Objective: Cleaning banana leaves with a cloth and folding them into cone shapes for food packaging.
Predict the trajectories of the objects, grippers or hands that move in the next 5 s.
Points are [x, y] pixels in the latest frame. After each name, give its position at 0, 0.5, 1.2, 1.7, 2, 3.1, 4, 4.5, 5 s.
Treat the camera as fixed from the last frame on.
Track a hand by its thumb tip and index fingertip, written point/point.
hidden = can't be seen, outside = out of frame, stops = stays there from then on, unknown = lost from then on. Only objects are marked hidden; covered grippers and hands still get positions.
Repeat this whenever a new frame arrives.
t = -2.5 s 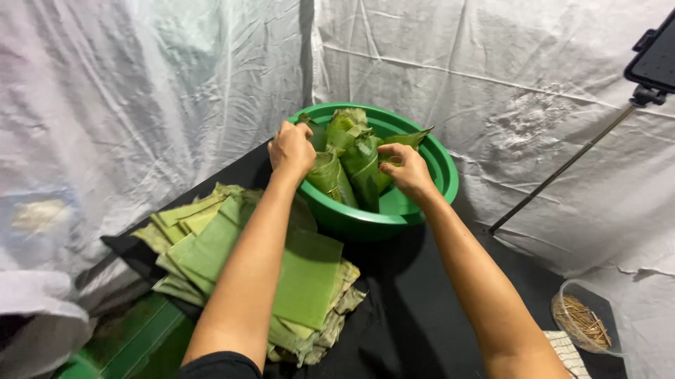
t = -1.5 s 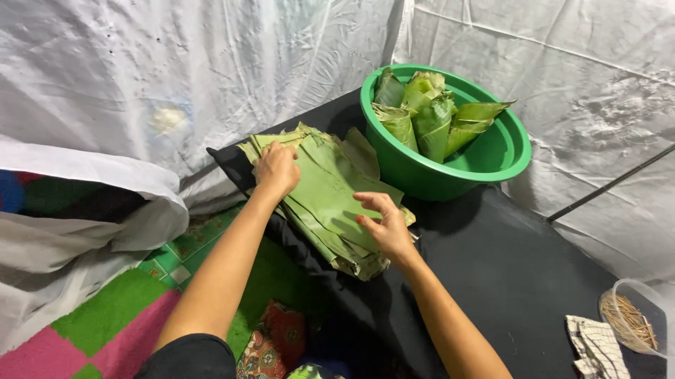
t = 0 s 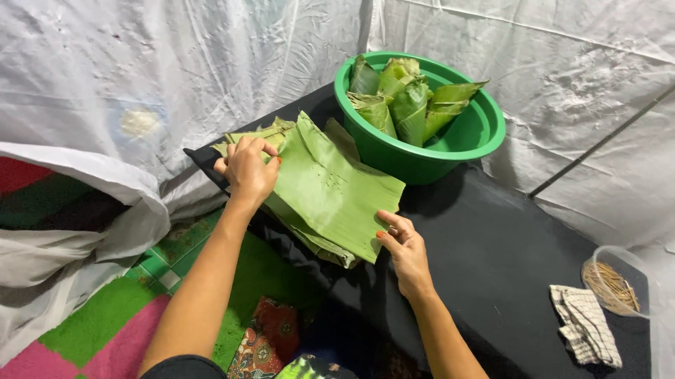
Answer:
flat green banana leaf piece: [335, 189] [418, 223] [553, 252] [508, 245] [517, 245] [517, 244] [517, 243] [521, 247] [518, 241]
white checked cloth: [585, 325] [585, 325] [585, 325] [585, 325] [597, 315] [528, 230] [545, 231] [499, 228] [553, 261]
left hand: [276, 162]/[273, 158] [357, 199]/[355, 195] [492, 224]/[490, 221] [466, 224]/[468, 213] [466, 225]/[478, 220] [464, 230]/[476, 218] stops
right hand: [376, 235]/[380, 211] [466, 268]/[471, 247] [600, 308]/[616, 283] [558, 286]/[567, 268] [571, 315]/[579, 292] [503, 241]/[505, 228] [532, 250]/[528, 229] [486, 249]/[477, 230] [541, 286]/[533, 263]

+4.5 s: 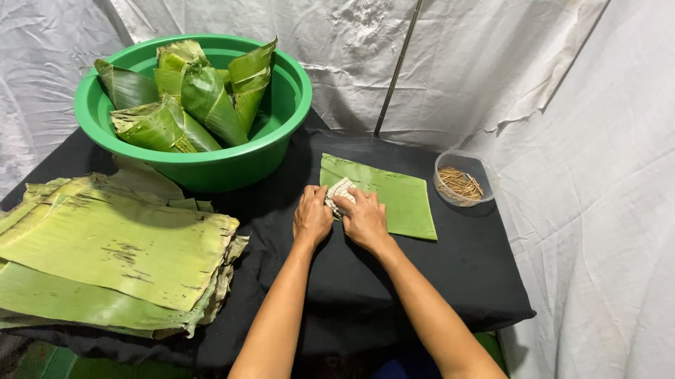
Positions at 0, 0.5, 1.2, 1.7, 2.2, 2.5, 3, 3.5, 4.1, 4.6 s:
white checked cloth: [342, 197] [397, 205] [375, 191] [348, 167] [391, 175] [352, 194] [409, 200] [364, 175] [358, 189] [400, 199]
right hand: [349, 216]/[334, 202] [404, 224]/[392, 207] [382, 209]/[369, 194] [357, 183]/[344, 169] [400, 191]/[388, 176] [359, 211]/[345, 197] [416, 217]/[404, 201] [371, 192]/[358, 177] [365, 207]/[354, 191] [423, 195]/[427, 187]

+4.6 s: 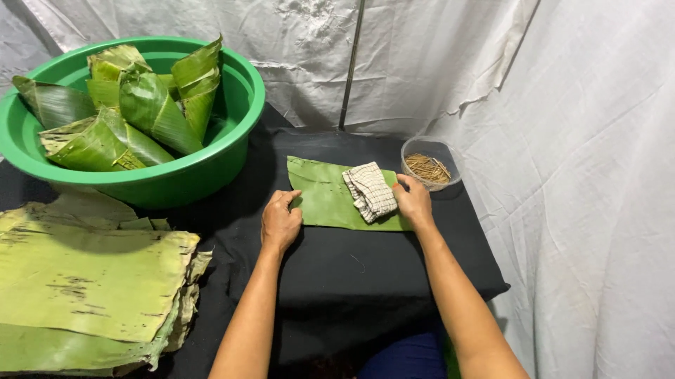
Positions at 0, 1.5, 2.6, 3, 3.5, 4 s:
white checked cloth: [370, 192] [370, 192] [370, 192] [370, 192] [368, 182] [318, 182]
left hand: [295, 212]/[301, 194] [293, 214]/[301, 196] [294, 214]/[302, 197] [296, 212]/[298, 196] [390, 217]/[386, 184] [326, 207]/[336, 192]
right hand: [394, 184]/[397, 176] [410, 185]/[424, 171] [392, 190]/[392, 182] [396, 194]/[391, 178] [403, 192]/[394, 175] [403, 194]/[394, 175]

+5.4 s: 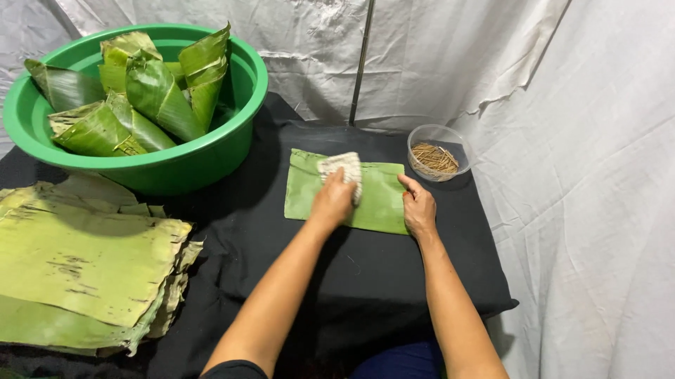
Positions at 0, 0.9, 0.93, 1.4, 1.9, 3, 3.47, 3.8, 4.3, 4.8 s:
white checked cloth: [341, 175] [338, 175] [332, 174] [379, 179] [326, 167] [299, 169] [357, 188] [305, 172] [347, 186] [342, 189]
left hand: [347, 195]/[354, 192] [335, 193]/[346, 191] [333, 192]/[345, 188] [381, 199]/[389, 198] [327, 189]/[334, 185] [298, 196]/[311, 181] [354, 207]/[365, 203] [312, 193]/[321, 182] [346, 205]/[342, 174] [288, 192]/[284, 176]
right hand: [405, 196]/[398, 176] [405, 196]/[397, 176] [405, 196]/[397, 176] [406, 198]/[398, 177] [405, 196]/[396, 175] [405, 198]/[395, 176] [406, 197]/[396, 175] [405, 197]/[395, 176] [407, 198]/[396, 176] [380, 188]/[379, 176]

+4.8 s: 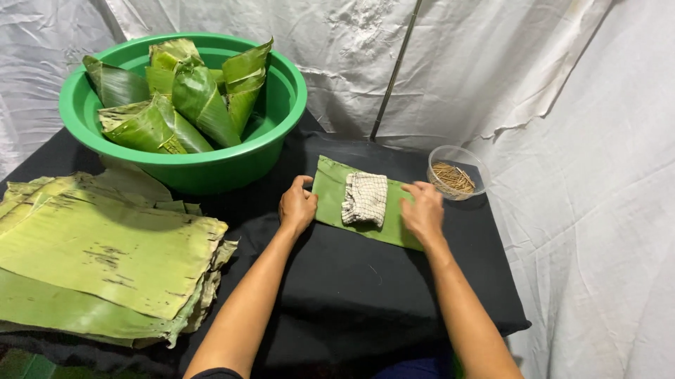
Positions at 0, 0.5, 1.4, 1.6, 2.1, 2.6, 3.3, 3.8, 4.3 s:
white checked cloth: [365, 199] [332, 187] [350, 209] [383, 214] [451, 219] [468, 232] [468, 232] [448, 220] [386, 185]
left hand: [315, 197]/[311, 182] [310, 194]/[316, 191] [311, 195]/[316, 192] [311, 196]/[316, 192] [303, 189]/[304, 179] [305, 199]/[315, 186] [304, 182]/[308, 174] [317, 198]/[323, 188] [314, 200]/[319, 185]
right hand: [402, 201]/[402, 190] [328, 197]/[325, 179] [366, 229]/[345, 214] [400, 234]/[379, 219] [442, 225]/[441, 208] [410, 205]/[421, 189] [432, 221]/[422, 211] [440, 225]/[446, 212] [400, 202]/[388, 183]

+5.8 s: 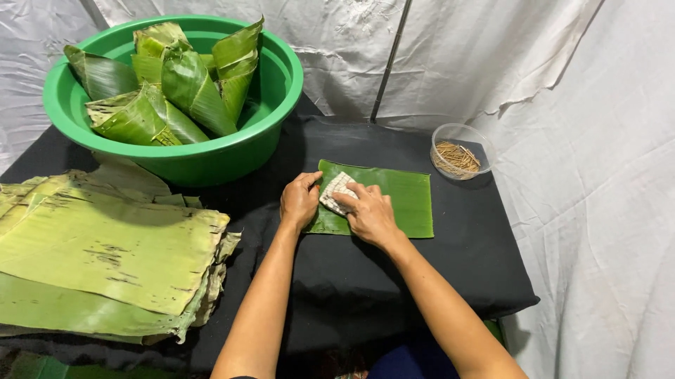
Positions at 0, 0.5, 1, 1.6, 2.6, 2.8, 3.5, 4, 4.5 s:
white checked cloth: [340, 195] [413, 202] [345, 214] [373, 180] [352, 187] [369, 189] [354, 207] [415, 194] [406, 182]
right hand: [353, 214]/[334, 198] [426, 220]/[410, 205] [362, 232]/[339, 221] [388, 198]/[373, 185] [368, 206]/[351, 193] [382, 206]/[365, 194] [371, 228]/[351, 215] [426, 215]/[413, 198] [417, 200]/[404, 187]

